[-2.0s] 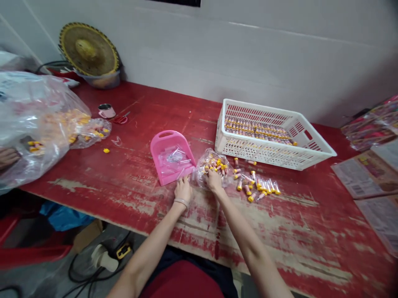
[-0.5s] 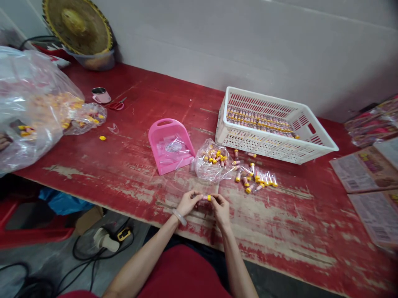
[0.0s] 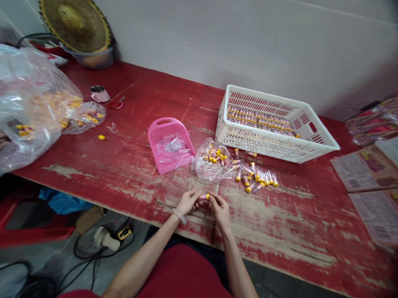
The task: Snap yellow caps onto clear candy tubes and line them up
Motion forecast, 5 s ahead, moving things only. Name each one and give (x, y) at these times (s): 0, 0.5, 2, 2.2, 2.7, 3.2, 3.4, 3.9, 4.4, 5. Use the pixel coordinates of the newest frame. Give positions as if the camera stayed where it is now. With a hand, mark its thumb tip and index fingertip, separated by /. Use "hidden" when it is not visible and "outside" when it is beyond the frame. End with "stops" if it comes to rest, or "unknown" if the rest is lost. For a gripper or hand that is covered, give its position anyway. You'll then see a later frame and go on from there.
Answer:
pink candy stick with yellow cap: (205, 197) (209, 197) (210, 202) (212, 201) (213, 201) (211, 202) (212, 203) (203, 190) stops
clear plastic tube: (202, 197) (206, 197) (208, 203) (208, 202) (209, 201) (207, 202) (208, 202) (200, 189) stops
left hand: (203, 191)/(201, 199) (206, 195)/(205, 194) (207, 198)/(210, 205) (211, 204)/(210, 203) (211, 204)/(209, 201) (209, 203)/(210, 201) (210, 205)/(210, 200) (203, 189)/(201, 187) (203, 186)/(202, 189) (204, 194)/(205, 189)
right hand: (211, 196)/(209, 193) (214, 195)/(212, 196) (216, 194)/(219, 203) (218, 192)/(220, 202) (220, 192)/(221, 203) (219, 194)/(221, 205) (219, 194)/(221, 206) (217, 193)/(214, 198) (219, 198)/(216, 200) (215, 198)/(215, 195)

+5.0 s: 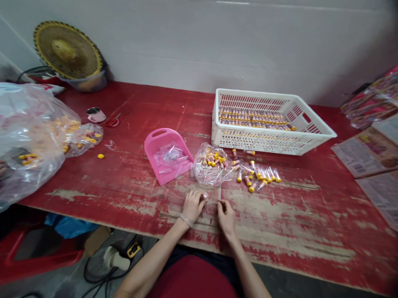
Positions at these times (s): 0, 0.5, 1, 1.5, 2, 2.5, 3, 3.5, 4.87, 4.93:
pink candy stick with yellow cap: (205, 196) (221, 196) (222, 198) (224, 202) (224, 197) (217, 200) (223, 204) (225, 200) (217, 199) (217, 199)
clear plastic tube: (203, 196) (223, 195) hidden hidden hidden hidden hidden hidden hidden hidden
right hand: (218, 202)/(218, 199) (225, 194)/(226, 190) (224, 200)/(227, 191) (228, 201)/(230, 193) (226, 200)/(227, 191) (219, 203)/(220, 194) (225, 208)/(227, 198) (227, 202)/(230, 194) (219, 204)/(219, 194) (217, 201)/(217, 192)

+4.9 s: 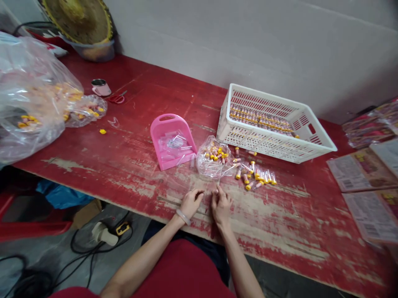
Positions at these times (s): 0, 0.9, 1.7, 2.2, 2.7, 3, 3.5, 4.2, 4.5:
pink candy stick with yellow cap: (215, 191) hidden (218, 185) (216, 193) (218, 188) (204, 205) (202, 208) (210, 196) (213, 191)
clear plastic tube: hidden hidden (220, 187) (220, 188) (220, 188) (203, 206) (200, 209) (208, 195) (211, 188)
left hand: (202, 194)/(205, 191) (202, 193)/(205, 189) (202, 191)/(204, 186) (200, 190)/(202, 188) (205, 193)/(207, 190) (198, 191)/(201, 189) (200, 214)/(200, 208) (211, 187)/(209, 186) (215, 185)/(210, 188)

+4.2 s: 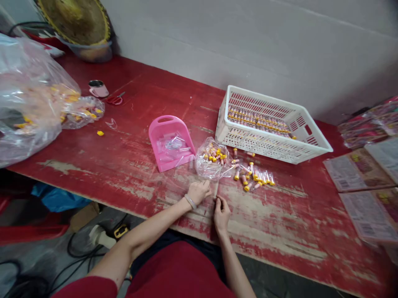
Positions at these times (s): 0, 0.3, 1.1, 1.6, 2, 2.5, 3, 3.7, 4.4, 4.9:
pink candy stick with yellow cap: (208, 200) (211, 194) (212, 195) (211, 195) (210, 195) (217, 193) (215, 195) (212, 197) (245, 178) hidden
clear plastic tube: (206, 199) (210, 192) hidden hidden (213, 195) hidden hidden (215, 197) hidden hidden
left hand: (209, 191)/(207, 189) (213, 188)/(208, 192) (213, 200)/(213, 193) (199, 197)/(201, 193) (202, 199)/(205, 196) (203, 198)/(206, 193) (200, 197)/(204, 194) (209, 201)/(210, 197) (202, 194)/(202, 201) (186, 168)/(186, 161)
right hand: (218, 201)/(216, 198) (217, 200)/(215, 196) (221, 195)/(222, 188) (220, 178)/(215, 181) (226, 178)/(219, 181) (227, 178)/(222, 179) unknown

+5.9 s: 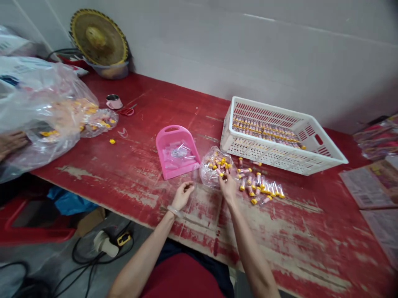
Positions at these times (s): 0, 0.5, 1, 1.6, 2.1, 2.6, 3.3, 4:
pink candy stick with yellow cap: (222, 175) (215, 200) (213, 202) (215, 203) (216, 204) (219, 205) (219, 204) hidden
clear plastic tube: (190, 184) (204, 192) (209, 200) (210, 200) (212, 203) (215, 206) (215, 204) hidden
left hand: (194, 187)/(194, 184) (203, 192)/(199, 187) (207, 195)/(202, 197) (209, 201)/(207, 195) (208, 198)/(204, 207) (212, 204)/(208, 206) (210, 199)/(206, 209) (212, 196)/(215, 189)
right hand: (218, 176)/(220, 176) (217, 205)/(218, 201) (215, 206)/(216, 201) (219, 206)/(218, 203) (221, 206)/(220, 200) (225, 206)/(223, 203) (226, 206)/(224, 205) (228, 207)/(227, 206)

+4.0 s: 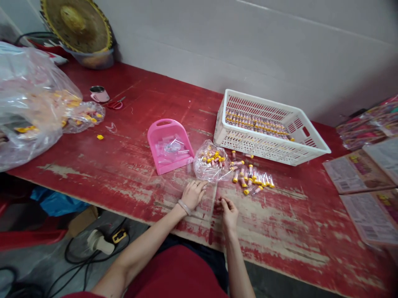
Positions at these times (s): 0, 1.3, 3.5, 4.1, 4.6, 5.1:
left hand: (206, 189)/(209, 182) (191, 191)/(195, 186) (192, 191)/(196, 189) (193, 192)/(197, 190) (194, 193)/(198, 191) (202, 196)/(204, 193)
right hand: (222, 199)/(221, 198) (210, 191)/(211, 184) (217, 196)/(221, 191) (214, 191)/(219, 182) (213, 195)/(214, 186) unknown

